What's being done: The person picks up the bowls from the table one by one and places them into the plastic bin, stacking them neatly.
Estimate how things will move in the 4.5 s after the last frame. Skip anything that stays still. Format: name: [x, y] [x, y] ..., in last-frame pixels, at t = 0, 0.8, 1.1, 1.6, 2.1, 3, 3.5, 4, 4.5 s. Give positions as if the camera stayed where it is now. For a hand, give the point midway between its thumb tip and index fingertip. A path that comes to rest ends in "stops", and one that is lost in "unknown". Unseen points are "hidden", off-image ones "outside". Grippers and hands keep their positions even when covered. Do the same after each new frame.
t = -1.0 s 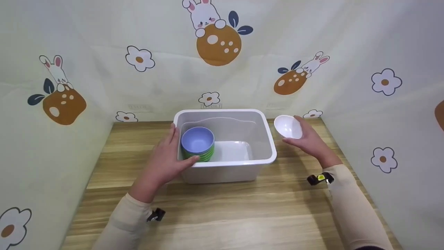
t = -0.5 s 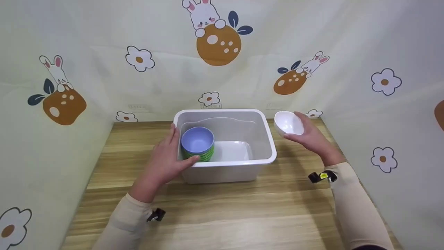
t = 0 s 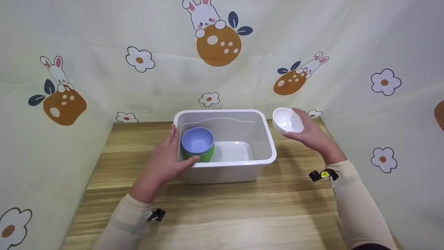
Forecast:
small white bowl: [287, 122] [281, 118] [277, 118] [268, 117] [258, 119] [236, 121] [227, 121] [216, 121] [206, 124]
right hand: [285, 123] [278, 120] [274, 120] [266, 121] [256, 122] [233, 125] [224, 124] [214, 124] [205, 127]

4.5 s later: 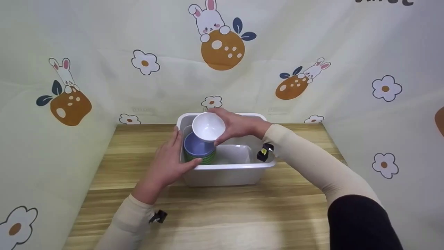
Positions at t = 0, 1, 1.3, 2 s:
small white bowl: [209, 127] [200, 131] [199, 134] [199, 140]
right hand: [207, 130] [199, 134] [198, 137] [198, 143]

